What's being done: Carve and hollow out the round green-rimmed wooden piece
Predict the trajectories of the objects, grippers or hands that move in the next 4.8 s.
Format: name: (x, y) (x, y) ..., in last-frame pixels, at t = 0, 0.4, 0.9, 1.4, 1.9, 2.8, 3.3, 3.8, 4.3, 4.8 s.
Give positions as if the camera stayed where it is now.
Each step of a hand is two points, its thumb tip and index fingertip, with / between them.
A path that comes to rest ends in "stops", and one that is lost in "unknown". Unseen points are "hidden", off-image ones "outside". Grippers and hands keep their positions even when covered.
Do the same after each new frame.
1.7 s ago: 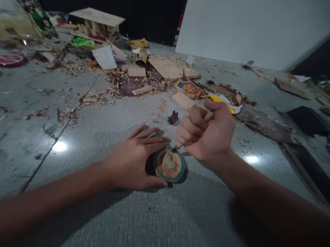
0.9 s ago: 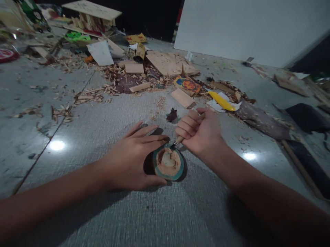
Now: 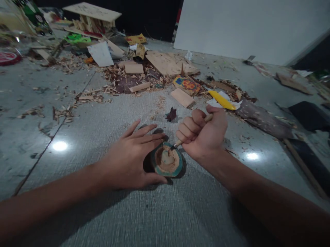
round green-rimmed wooden piece: (168, 161) (167, 160) (167, 158) (167, 157) (167, 157) (167, 155) (166, 154) (167, 154) (166, 155) (166, 152)
wooden-handled carving chisel: (192, 132) (187, 133) (193, 129) (186, 134) (192, 133) (187, 135) (191, 128) (202, 132) (195, 132) (186, 132)
left hand: (169, 188)/(169, 144) (167, 185)/(168, 144) (169, 185)/(167, 142) (168, 183)/(166, 142) (171, 185)/(165, 142) (169, 180)/(166, 142) (169, 178)/(165, 140) (168, 179)/(165, 140) (167, 176)/(164, 142) (168, 175)/(163, 140)
right hand: (207, 99)/(207, 125) (196, 109)/(203, 123) (203, 99)/(208, 122) (197, 110)/(204, 124) (206, 102)/(208, 124) (201, 109)/(204, 125) (207, 96)/(209, 122) (203, 87)/(216, 121) (177, 119)/(201, 147) (197, 84)/(194, 128)

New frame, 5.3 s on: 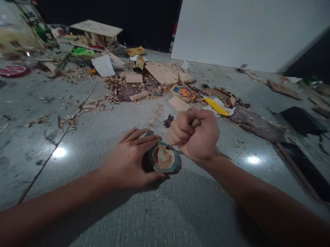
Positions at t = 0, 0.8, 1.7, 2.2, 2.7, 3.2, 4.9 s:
round green-rimmed wooden piece: (164, 157) hidden (168, 144) (170, 155) (171, 159) (171, 164) (171, 165)
wooden-handled carving chisel: (185, 132) (254, 107) (197, 130) (212, 116) (196, 124) (188, 138) (181, 144)
left hand: (164, 177)/(163, 142) (129, 100)/(137, 90) (172, 164)/(157, 125) (172, 174)/(167, 142) (171, 178)/(165, 142) (171, 185)/(164, 154) (169, 176)/(164, 158)
right hand: (200, 95)/(197, 132) (311, 35)/(256, 110) (178, 147)/(177, 141) (182, 118)/(188, 129) (223, 68)/(208, 123) (211, 90)/(202, 135) (183, 115)/(191, 146)

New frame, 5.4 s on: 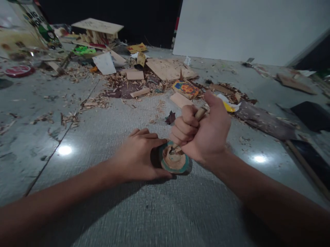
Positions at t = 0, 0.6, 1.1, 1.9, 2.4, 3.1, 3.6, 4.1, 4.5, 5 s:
round green-rimmed wooden piece: (174, 158) (173, 162) (173, 162) (171, 154) (170, 151) (170, 150) (171, 151) (174, 155) (175, 155) (183, 147)
wooden-handled carving chisel: (189, 129) (185, 140) (183, 137) (226, 117) hidden hidden hidden hidden hidden hidden
black smartphone: (312, 166) (312, 166) (312, 166) (312, 166) (303, 156) (295, 148) (252, 136) (250, 134) (247, 136) (244, 139)
left hand: (176, 181)/(164, 152) (172, 175)/(165, 153) (172, 175)/(162, 155) (174, 174)/(165, 143) (171, 167)/(163, 142) (171, 167)/(165, 143) (170, 167)/(163, 144) (172, 176)/(156, 149) (175, 172)/(179, 143) (189, 155)/(184, 143)
right hand: (213, 80)/(204, 123) (196, 95)/(193, 144) (177, 114)/(188, 146) (227, 85)/(230, 106) unknown

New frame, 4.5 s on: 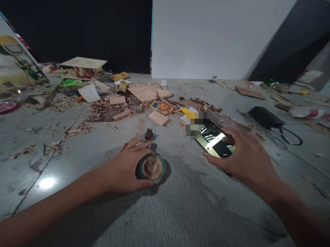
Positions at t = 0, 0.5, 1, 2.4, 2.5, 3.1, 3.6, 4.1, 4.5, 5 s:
round green-rimmed wooden piece: (152, 168) (154, 160) hidden hidden hidden hidden hidden hidden hidden hidden
wooden-handled carving chisel: hidden hidden hidden hidden hidden (181, 166) (181, 178) stops
black smartphone: (214, 141) (213, 144) (174, 146) (166, 159) (166, 158) (159, 152) (158, 154) stops
white charging cable with yellow tag: hidden hidden (213, 195) (185, 221) (185, 221) (179, 213) (175, 219) stops
left hand: (151, 184)/(155, 156) (158, 166)/(156, 156) (157, 127)/(173, 129) (140, 121)/(162, 125) (137, 119)/(160, 124) (134, 115)/(153, 119) (136, 114)/(154, 118) (135, 115)/(153, 119) (136, 115)/(155, 120) (136, 115)/(155, 121)
right hand: (205, 152)/(221, 130) (204, 153)/(218, 132) (170, 152)/(175, 131) (180, 151)/(179, 135) (184, 148)/(179, 135) (164, 174)/(161, 153) (167, 191)/(158, 153) (166, 189)/(156, 154) (167, 186)/(157, 157) (166, 180)/(156, 158)

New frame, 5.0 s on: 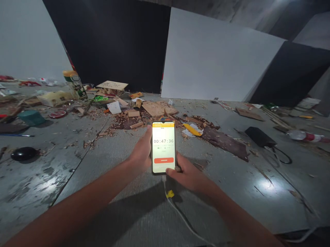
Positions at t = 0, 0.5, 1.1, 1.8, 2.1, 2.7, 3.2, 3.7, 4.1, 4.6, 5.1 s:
wooden-handled carving chisel: (178, 169) (180, 167) (182, 164) (181, 169) (180, 171) (180, 170) (180, 169) (180, 170) (180, 169) (179, 173) (178, 178)
black smartphone: (163, 148) (164, 150) (165, 149) (165, 150) (164, 151) stops
white charging cable with yellow tag: (170, 194) (173, 198) (175, 198) (174, 201) (173, 205) (173, 206) (173, 207) (173, 207) (173, 209) (172, 208) (171, 207)
right hand: (168, 170)/(161, 156) (167, 166)/(166, 165) (169, 162)/(167, 164) (169, 161)/(166, 166) (166, 177)/(164, 160) (165, 166)/(166, 165) (166, 166)/(166, 167) (166, 166)/(168, 170) (167, 165)/(167, 168) (164, 176)/(163, 166) (163, 181)/(161, 163)

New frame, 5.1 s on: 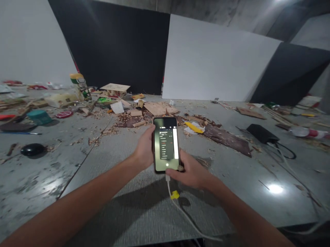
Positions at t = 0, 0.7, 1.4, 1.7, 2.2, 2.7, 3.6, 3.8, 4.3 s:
wooden-handled carving chisel: (181, 168) (184, 163) (184, 163) (184, 163) (184, 163) (183, 165) (183, 164) (182, 165) (185, 160)
right hand: (167, 171)/(165, 155) (169, 161)/(166, 156) (170, 158)/(166, 158) (170, 157)/(166, 158) (170, 161)/(166, 158) (170, 165)/(166, 159) (169, 166)/(168, 161) (170, 167)/(166, 160) (170, 157)/(174, 166)

